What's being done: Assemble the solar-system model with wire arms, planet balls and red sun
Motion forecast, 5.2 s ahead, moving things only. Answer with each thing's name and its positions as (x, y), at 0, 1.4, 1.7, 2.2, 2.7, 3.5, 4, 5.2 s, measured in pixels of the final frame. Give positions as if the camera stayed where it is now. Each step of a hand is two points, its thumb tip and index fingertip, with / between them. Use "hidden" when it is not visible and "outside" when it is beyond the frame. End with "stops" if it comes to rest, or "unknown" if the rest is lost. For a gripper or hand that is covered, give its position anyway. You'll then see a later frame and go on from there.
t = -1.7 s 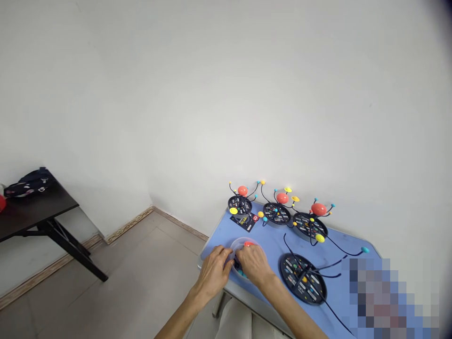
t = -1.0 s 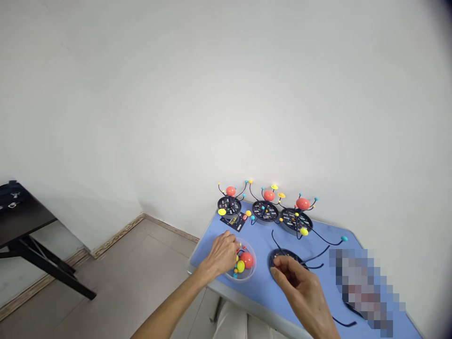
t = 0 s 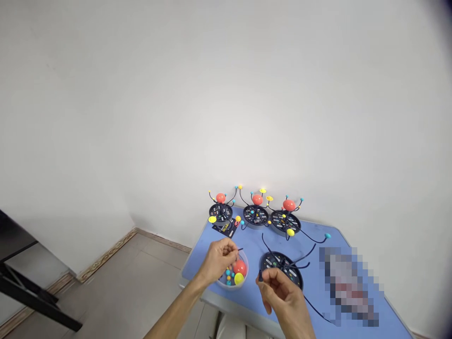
short black wire arm: (260, 276) (241, 271) (252, 278) (280, 324) (292, 331) (302, 329) (306, 336) outside
small black plastic connector: (239, 250) (232, 278) (226, 279) (245, 304) (258, 321) (279, 333) (281, 333) (281, 338)
left hand: (236, 251)/(237, 255) (232, 273)/(238, 281) (225, 275)/(232, 275) (242, 311)/(247, 294) (256, 325)/(260, 313) outside/(277, 319) (278, 338)/(280, 323) outside/(288, 331)
right hand: (256, 278)/(262, 284) (240, 273)/(236, 271) (259, 276)/(252, 280) (288, 321)/(276, 316) outside/(284, 318) (306, 329)/(295, 325) (309, 337)/(299, 336) outside

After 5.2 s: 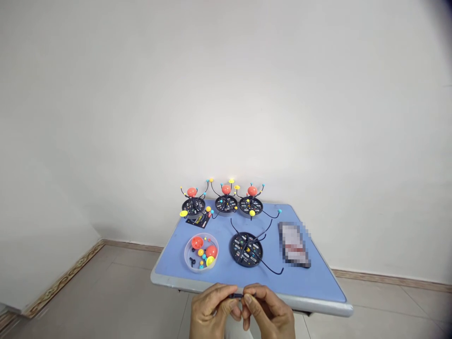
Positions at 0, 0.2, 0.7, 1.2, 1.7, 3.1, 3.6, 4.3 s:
short black wire arm: (245, 296) (250, 286) (258, 232) (252, 227) (245, 224) hidden hidden hidden
small black plastic connector: (237, 296) (239, 285) (249, 233) (247, 228) (247, 231) (244, 235) (242, 236) hidden
left hand: (237, 298)/(241, 289) (238, 287)/(239, 265) (240, 233)/(245, 231) (246, 229)/(253, 227) (251, 226)/(248, 233) (247, 228)/(243, 235) (247, 234)/(243, 237) (203, 237)/(203, 234)
right hand: (246, 293)/(244, 298) (251, 285)/(249, 290) (254, 231)/(258, 238) (251, 225)/(252, 228) (247, 223)/(244, 223) (251, 235)/(247, 243) (251, 239)/(246, 243) (253, 233)/(248, 229)

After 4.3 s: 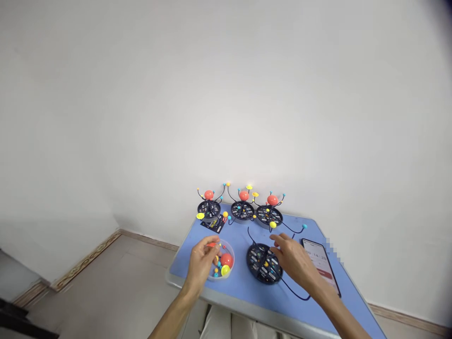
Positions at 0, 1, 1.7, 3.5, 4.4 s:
left hand: (221, 244)/(220, 240) (199, 273)/(206, 265) (202, 249)/(207, 254) (205, 253)/(210, 259) (217, 252)/(221, 257)
right hand: (275, 247)/(268, 241) (217, 259)/(212, 261) (217, 256)/(213, 258) (278, 294)/(273, 297) (287, 310)/(272, 291)

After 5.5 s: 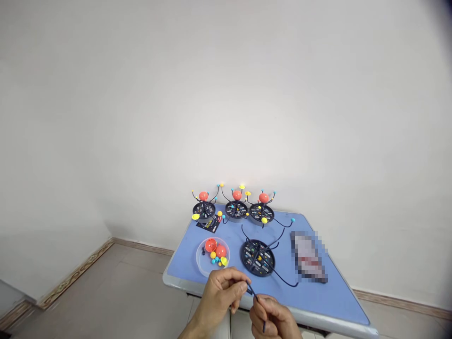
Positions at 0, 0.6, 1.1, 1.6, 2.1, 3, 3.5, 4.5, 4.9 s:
long curved black wire arm: (258, 303) (253, 295) (270, 282) (277, 291) (274, 294) (269, 299) (276, 286) (268, 236) (270, 237)
small black plastic connector: (249, 290) (242, 284) (245, 284) (252, 294) (252, 295) (250, 301) (256, 285) (260, 237) (262, 237)
left hand: (251, 282)/(253, 287) (240, 278)/(242, 284) (244, 284)/(246, 280) (249, 296)/(251, 288) (249, 299)/(254, 292) (246, 304)/(252, 298) (255, 285)/(259, 283) (268, 234)/(272, 242) (267, 236)/(272, 244)
right hand: (261, 298)/(265, 318) (248, 295)/(245, 284) (267, 282)/(262, 283) (272, 291)/(266, 290) (273, 292)/(266, 298) (262, 297)/(256, 300) (271, 282)/(265, 279) (273, 233)/(272, 242) (275, 233)/(275, 243)

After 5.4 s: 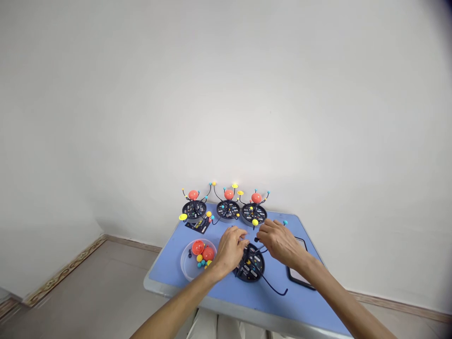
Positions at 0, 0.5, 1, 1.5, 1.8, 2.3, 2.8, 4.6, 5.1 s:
long curved black wire arm: (261, 239) (264, 239) (257, 248) (252, 252) hidden hidden hidden (257, 250) (257, 250)
small black plastic connector: (256, 239) (259, 240) (252, 249) (248, 253) (246, 254) (247, 255) (247, 253) hidden hidden
left hand: (245, 239)/(250, 235) (251, 295)/(254, 282) (247, 295)/(247, 286) (235, 257)/(241, 261) (244, 256)/(244, 260) (242, 257)/(244, 259) (243, 256)/(244, 258) (183, 252)/(190, 256) (185, 255)/(192, 260)
right hand: (263, 234)/(262, 245) (264, 235)/(264, 244) (258, 242)/(260, 255) (250, 248)/(254, 257) (249, 250)/(253, 258) (251, 252)/(252, 261) (253, 251)/(252, 260) unknown

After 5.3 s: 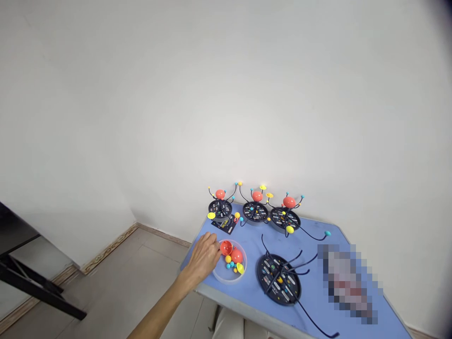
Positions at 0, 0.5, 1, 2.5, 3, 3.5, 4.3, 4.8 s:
small black plastic connector: (216, 252) (214, 251) (212, 253) (213, 253) (214, 253) (214, 250) (232, 273) (249, 294)
thin black wire arm: hidden hidden hidden hidden hidden (229, 244) (250, 283) (279, 296)
left hand: (217, 248)/(219, 254) (214, 250)/(216, 255) (212, 252)/(216, 256) (213, 253)/(217, 256) (213, 253)/(217, 256) (214, 252)/(217, 252) (228, 280)/(235, 272) (249, 304)/(253, 290)

